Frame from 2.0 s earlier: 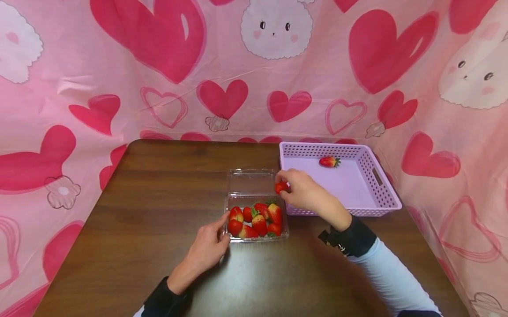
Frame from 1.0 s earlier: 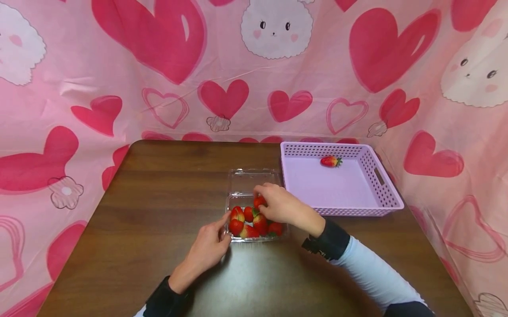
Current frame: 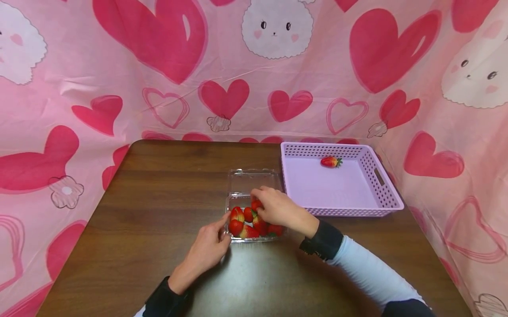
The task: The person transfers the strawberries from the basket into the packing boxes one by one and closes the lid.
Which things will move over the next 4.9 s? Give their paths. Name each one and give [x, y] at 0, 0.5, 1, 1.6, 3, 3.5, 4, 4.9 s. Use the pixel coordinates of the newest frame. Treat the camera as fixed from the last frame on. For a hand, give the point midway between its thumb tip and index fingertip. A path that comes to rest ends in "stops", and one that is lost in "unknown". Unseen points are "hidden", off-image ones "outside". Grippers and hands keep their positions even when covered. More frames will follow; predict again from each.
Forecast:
right hand: [252, 209] [252, 209] [253, 210] [257, 202] [276, 179] [287, 172] [298, 167] [314, 162]

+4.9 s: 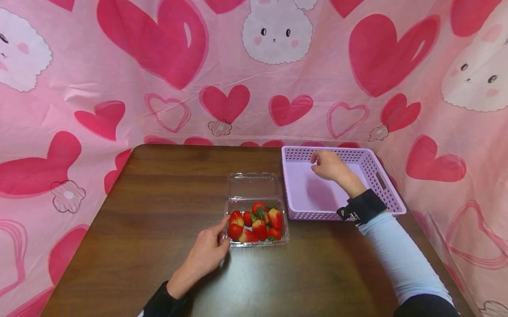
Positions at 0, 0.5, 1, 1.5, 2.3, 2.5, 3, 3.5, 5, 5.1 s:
right hand: [314, 166] [322, 164] [326, 163] [329, 161] [329, 164] [332, 167] [333, 170] [332, 172] [328, 171] [327, 171]

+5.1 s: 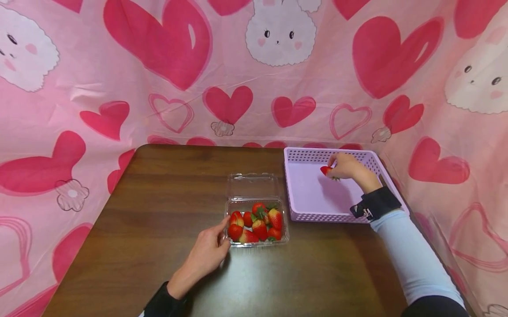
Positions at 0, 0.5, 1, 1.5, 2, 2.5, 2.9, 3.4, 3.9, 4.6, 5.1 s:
red strawberry with yellow shoulder: [327, 171] [322, 175] [320, 180] [316, 183] [311, 186] [304, 192] [298, 197] [287, 207] [271, 221] [258, 228] [258, 229]
right hand: [329, 172] [324, 178] [323, 183] [319, 187] [315, 190] [308, 196] [302, 202] [290, 213] [271, 226] [259, 234] [258, 234]

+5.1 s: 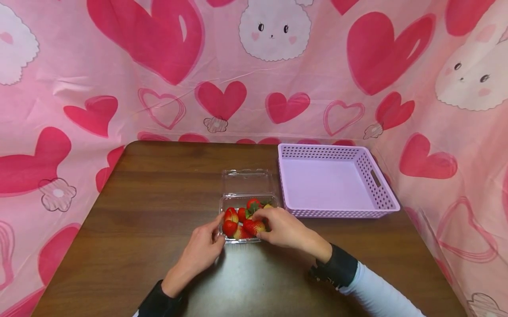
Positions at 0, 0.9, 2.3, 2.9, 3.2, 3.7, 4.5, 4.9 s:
red strawberry with yellow shoulder: [254, 227] [240, 230] stops
clear plastic clamshell box: [250, 214] [245, 213] [235, 213] [236, 209] [237, 210] [237, 213] [237, 220] [238, 220]
left hand: [223, 227] [218, 227] [206, 194] [206, 192] [206, 194] [202, 193] [201, 202] [204, 218]
right hand: [253, 232] [269, 208] [262, 196] [265, 195] [264, 196] [268, 192] [272, 199] [271, 208]

